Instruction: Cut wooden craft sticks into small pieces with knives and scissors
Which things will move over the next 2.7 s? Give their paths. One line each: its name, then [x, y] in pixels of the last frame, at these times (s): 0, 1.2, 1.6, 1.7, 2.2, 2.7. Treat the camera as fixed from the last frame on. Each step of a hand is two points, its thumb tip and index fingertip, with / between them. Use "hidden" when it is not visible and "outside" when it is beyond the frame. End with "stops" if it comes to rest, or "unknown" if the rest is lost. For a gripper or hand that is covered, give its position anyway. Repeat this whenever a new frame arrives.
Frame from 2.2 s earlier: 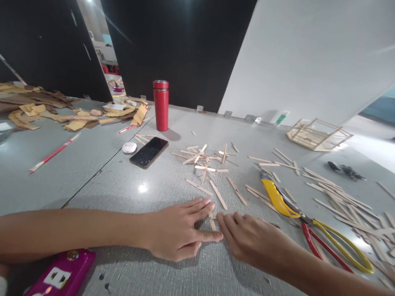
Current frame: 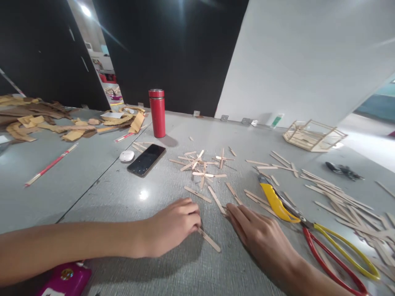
notched wooden craft stick: [207, 238] [234, 236] [238, 226] [231, 214] [215, 250] [219, 236]
slim gold and black utility knife: hidden hidden [284, 224] [282, 233] [272, 251] [275, 238]
left hand: [197, 226]/[199, 234] [237, 251]/[240, 253] [236, 222]/[233, 224] [227, 211]/[226, 215] [217, 235]/[219, 233] [206, 268]/[227, 246]

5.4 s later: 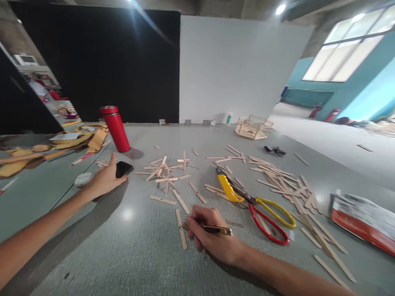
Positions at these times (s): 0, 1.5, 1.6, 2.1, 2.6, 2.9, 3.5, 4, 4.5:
notched wooden craft stick: [181, 229] [180, 229] [180, 230] [180, 229] [180, 228] [180, 228] [179, 228] [179, 228] [172, 238]
slim gold and black utility knife: [211, 229] [202, 207] [203, 207] [203, 211] [201, 206] [207, 225] [207, 231] [198, 204] [211, 201]
right hand: [185, 218]/[193, 231] [182, 203]/[188, 223] [182, 202]/[186, 221] [184, 226]/[191, 227] [177, 218]/[191, 228] [184, 229]/[194, 237] [185, 227]/[194, 238] [177, 214]/[190, 226] [187, 202]/[187, 210]

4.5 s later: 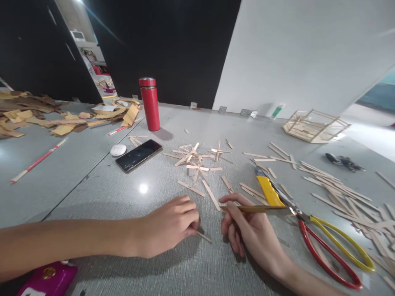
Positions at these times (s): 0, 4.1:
notched wooden craft stick: [201, 234] [209, 238]
left hand: [196, 229]/[194, 234] [194, 227]/[205, 236]

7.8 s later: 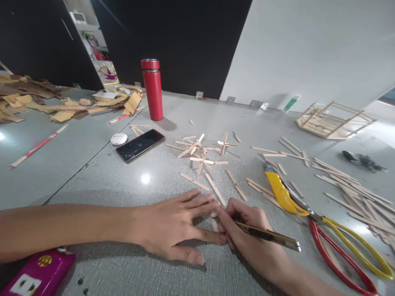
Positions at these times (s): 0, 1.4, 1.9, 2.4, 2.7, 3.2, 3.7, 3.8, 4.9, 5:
notched wooden craft stick: [215, 224] [208, 194] [212, 205] [205, 191] [202, 185] [197, 197] [200, 186] [200, 186] [223, 261] [221, 257]
slim gold and black utility knife: [260, 234] [255, 202] [247, 226] [234, 202] [252, 204] [230, 208] [230, 216] [231, 217] [238, 250] [237, 248]
left hand: [206, 270]/[227, 239] [206, 200]/[204, 204] [218, 205]/[208, 213] [209, 192]/[218, 198] [209, 193]/[203, 201] [207, 197]/[207, 201] [205, 193]/[197, 206] [205, 193]/[196, 206] [214, 262]/[245, 243] [217, 267]/[231, 257]
right hand: [215, 207]/[228, 231] [259, 191]/[274, 195] [238, 224]/[235, 221] [241, 211]/[229, 192] [244, 207]/[227, 201] [230, 209]/[221, 209] [231, 222]/[219, 201] [230, 222]/[219, 202] [249, 251]/[222, 239] [249, 244]/[221, 236]

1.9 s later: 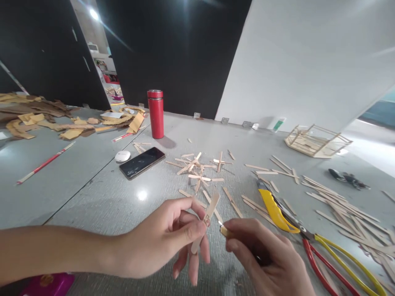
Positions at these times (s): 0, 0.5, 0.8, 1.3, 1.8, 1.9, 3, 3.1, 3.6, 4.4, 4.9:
notched wooden craft stick: [206, 220] [201, 208] [198, 202] [194, 214] [197, 203] [197, 203] [216, 272] [214, 269] [219, 269] [223, 289] [211, 226]
slim gold and black utility knife: [238, 241] [227, 219] [243, 221] [225, 225] [225, 233] [225, 234] [230, 265] [230, 264] [230, 264] [231, 274] [235, 232]
left hand: [211, 221]/[203, 229] [204, 209]/[212, 214] [205, 210]/[200, 218] [203, 214]/[203, 218] [201, 210]/[194, 223] [201, 210]/[194, 223] [208, 274]/[234, 254] [211, 279]/[223, 269] [222, 254]/[201, 290] [218, 282]/outside [210, 225]/[201, 243]
right hand: [231, 239]/[227, 236] [233, 227]/[222, 209] [236, 223]/[221, 218] [224, 226]/[217, 226] [225, 239]/[215, 218] [225, 239]/[215, 219] [240, 265]/[217, 255] [241, 259]/[216, 252] [234, 264]/[222, 271] [234, 288]/[215, 265] [227, 225]/[222, 238]

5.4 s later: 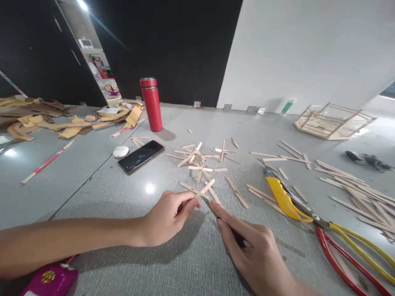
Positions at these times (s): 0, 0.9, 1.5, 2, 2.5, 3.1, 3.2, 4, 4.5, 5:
notched wooden craft stick: [201, 192] [205, 193] [203, 192] [204, 193] [204, 194] [198, 184] [199, 185] [224, 247] [221, 250] [233, 270]
slim gold and black utility knife: [227, 224] [222, 219] [220, 218] [221, 218] [221, 220] [223, 216] [223, 214] [251, 223] [240, 232] [243, 242]
left hand: [199, 202]/[196, 214] [196, 204]/[191, 216] [196, 202]/[189, 215] [197, 204]/[190, 216] [196, 205]/[189, 217] [195, 193]/[193, 205] [196, 193]/[194, 205] [215, 259]/[222, 283] [207, 263]/[187, 278] [210, 277]/outside
right hand: [221, 225]/[209, 206] [215, 216]/[205, 205] [214, 214]/[205, 204] [214, 213]/[204, 203] [214, 216]/[206, 204] [219, 211]/[210, 200] [221, 209]/[211, 200] [225, 229]/[220, 250] [218, 253]/[219, 255] [241, 272]/[234, 268]

